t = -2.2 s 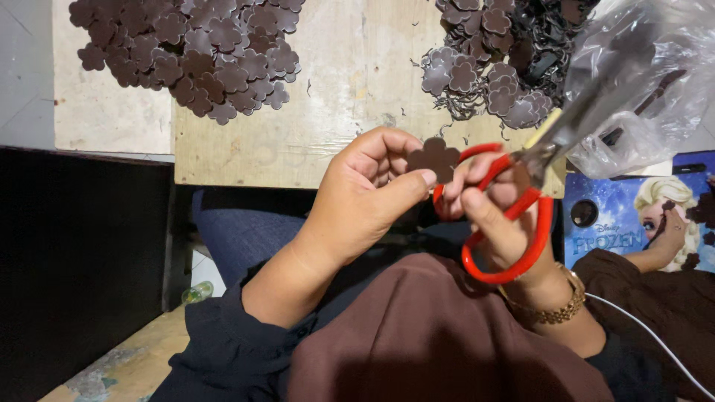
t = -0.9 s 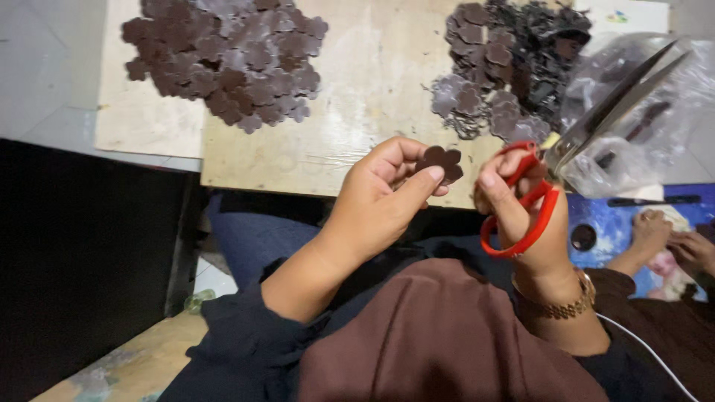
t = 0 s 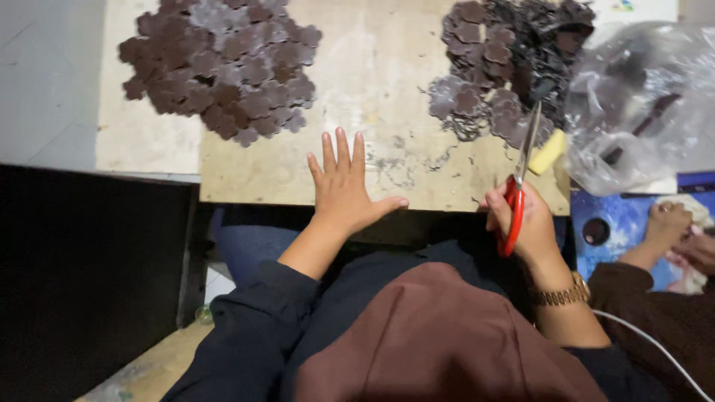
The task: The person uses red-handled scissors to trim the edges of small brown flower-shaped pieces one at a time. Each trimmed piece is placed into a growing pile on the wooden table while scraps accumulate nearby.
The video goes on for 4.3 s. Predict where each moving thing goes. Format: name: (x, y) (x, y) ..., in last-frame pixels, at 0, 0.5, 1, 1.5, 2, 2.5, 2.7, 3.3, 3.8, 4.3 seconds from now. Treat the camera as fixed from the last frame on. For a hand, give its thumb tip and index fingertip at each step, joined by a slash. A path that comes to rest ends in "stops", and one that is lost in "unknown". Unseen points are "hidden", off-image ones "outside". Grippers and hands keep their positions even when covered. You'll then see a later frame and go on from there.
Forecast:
red-handled scissors: (520, 176) (546, 127) (549, 131) (547, 132) (543, 133) (545, 134) (517, 133) (448, 171) (415, 39) (454, 131)
brown flower-shaped piece: hidden hidden (461, 108) (431, 124) (426, 122) (412, 111) (425, 108) (405, 112) (384, 122) (398, 127)
left hand: (404, 205)/(354, 134) (475, 152)/(437, 85) (464, 106)/(460, 94) (416, 132)/(420, 122) (427, 134)/(418, 112) (409, 117)/(403, 101) (413, 120)/(404, 93) (392, 121)/(386, 114) (376, 127)/(371, 114) (385, 137)/(374, 120)
right hand: (492, 193)/(497, 194) (521, 122)/(509, 135) (509, 129)/(510, 137) (508, 135)/(510, 144) (506, 137)/(509, 144) (505, 135)/(509, 142) (495, 140)/(492, 144) (419, 208)/(430, 157) (401, 90)/(464, 11) (435, 164)/(436, 140)

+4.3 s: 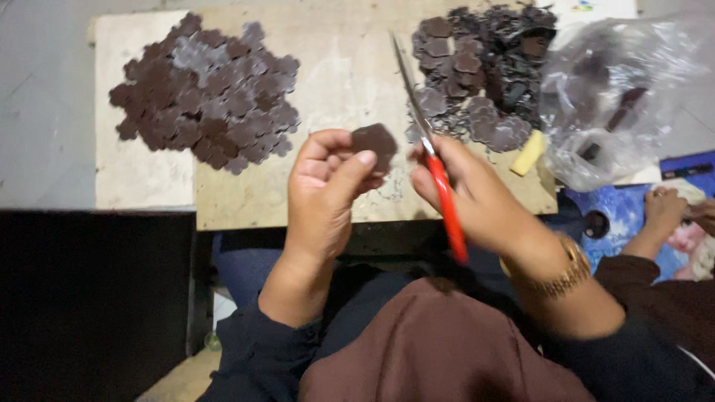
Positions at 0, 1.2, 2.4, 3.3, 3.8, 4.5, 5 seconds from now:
red-handled scissors: (428, 145) (434, 202) (433, 205) (437, 215) (444, 219) (439, 212) (441, 212)
brown flower-shaped piece: (374, 146) (410, 150) (412, 161) (414, 180) (425, 186) (427, 186) (431, 185)
left hand: (362, 157)/(351, 142) (402, 166)/(385, 155) (404, 171)/(392, 160) (412, 186)/(406, 179) (422, 189)/(415, 188) (420, 180)/(417, 182) (421, 179)/(418, 187)
right hand: (413, 178)/(413, 154) (454, 239)/(411, 229) (457, 242)/(414, 242) (471, 255)/(409, 240) (477, 252)/(413, 245) (464, 251)/(439, 249) (468, 245)/(418, 253)

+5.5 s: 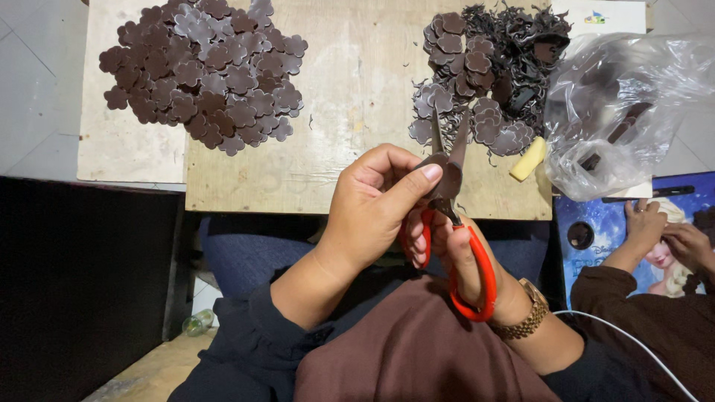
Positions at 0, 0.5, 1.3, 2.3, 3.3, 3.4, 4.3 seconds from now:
brown flower-shaped piece: (440, 178) (443, 181) (442, 177) (430, 178) (407, 172) (403, 170) (400, 167)
left hand: (430, 172)/(426, 178) (432, 172)/(427, 183) (430, 170)/(429, 178) (422, 170)/(423, 169) (407, 163)/(410, 164) (405, 161)/(408, 164) (408, 167)/(408, 173)
right hand: (464, 235)/(417, 239) (466, 245)/(412, 246) (465, 239)/(418, 240) (459, 239)/(422, 243) (446, 240)/(424, 247) stops

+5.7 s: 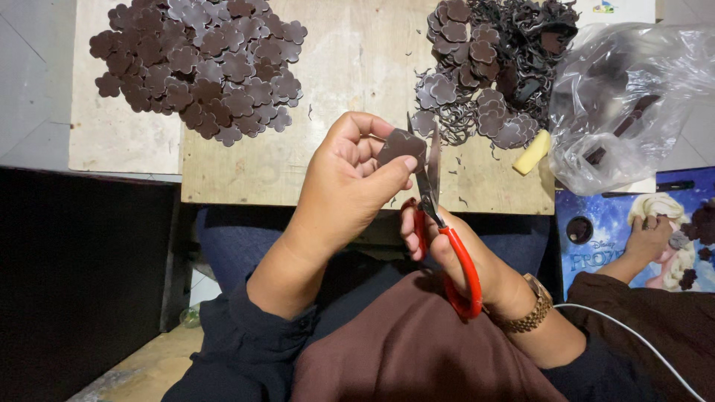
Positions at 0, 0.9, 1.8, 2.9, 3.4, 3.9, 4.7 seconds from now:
red-handled scissors: (429, 205) (434, 203) (431, 207) (432, 203) (433, 203) (438, 206) (449, 208)
brown flower-shaped piece: (402, 153) (406, 155) (401, 156) (406, 154) (411, 158) (422, 169) (428, 177)
left hand: (409, 163)/(393, 135) (414, 164)/(398, 139) (407, 164)/(389, 134) (409, 160)/(392, 134) (416, 164)/(405, 149) (421, 176)/(417, 171) (433, 180)/(430, 181)
right hand: (441, 241)/(404, 231) (444, 230)/(416, 240) (445, 235)/(418, 244) (445, 232)/(421, 240) (452, 238)/(415, 236) (463, 243)/(406, 238) (477, 240)/(413, 241)

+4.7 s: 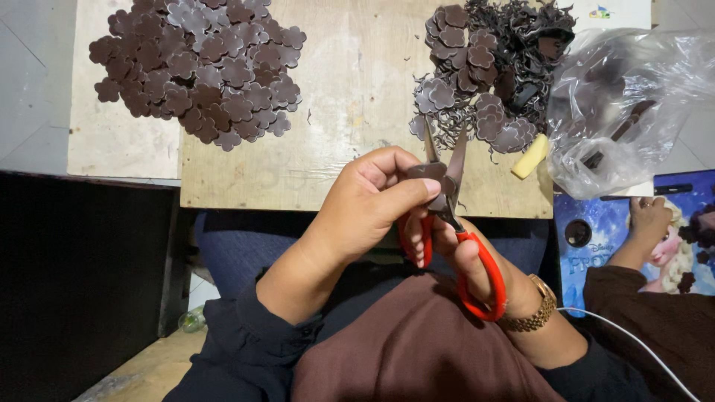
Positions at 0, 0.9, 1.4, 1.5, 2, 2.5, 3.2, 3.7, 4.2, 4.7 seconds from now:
brown flower-shaped piece: (427, 183) (426, 180) (424, 179) (428, 183) (426, 177) (420, 186) (416, 184) (403, 178) (401, 167) (406, 168)
left hand: (431, 186)/(428, 187) (426, 179)/(420, 181) (422, 171)/(420, 173) (424, 174)/(423, 177) (420, 171)/(421, 172) (416, 178)/(419, 177) (415, 175)/(415, 174) (410, 175)/(406, 179) (411, 171)/(411, 158) (416, 167)/(405, 161)
right hand: (475, 246)/(411, 246) (457, 235)/(420, 238) (455, 243)/(419, 242) (456, 247)/(416, 241) (457, 235)/(428, 246) (452, 251)/(414, 240) (450, 239)/(425, 246) (448, 239)/(429, 250) (456, 235)/(422, 240) (446, 243)/(413, 236)

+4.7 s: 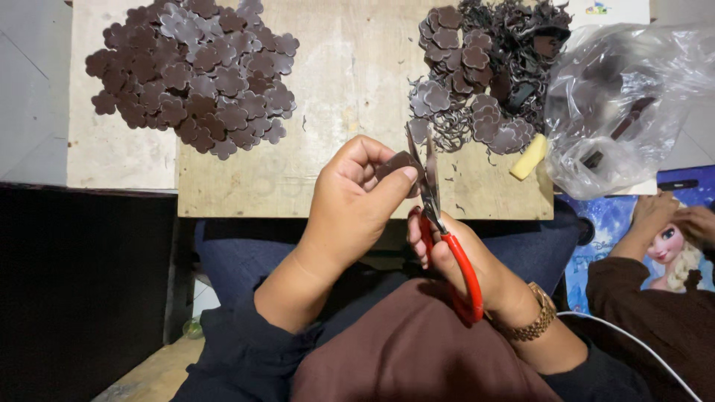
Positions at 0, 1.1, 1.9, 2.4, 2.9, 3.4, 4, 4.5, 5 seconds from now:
brown flower-shaped piece: (399, 173) (396, 161) (404, 179) (404, 178) (403, 175) (399, 175) (399, 181) (398, 181) (408, 190)
left hand: (409, 172)/(398, 166) (400, 172)/(407, 145) (411, 189)/(392, 160) (410, 188)/(392, 165) (409, 185)/(391, 161) (403, 180)/(389, 158) (406, 189)/(389, 160) (405, 185)/(390, 161) (414, 196)/(405, 186)
right hand: (441, 249)/(410, 241) (442, 249)/(408, 231) (454, 255)/(412, 247) (457, 266)/(409, 251) (456, 252)/(422, 255) (449, 247)/(427, 258) (453, 259)/(415, 257) (452, 252)/(424, 258) (461, 263)/(410, 256)

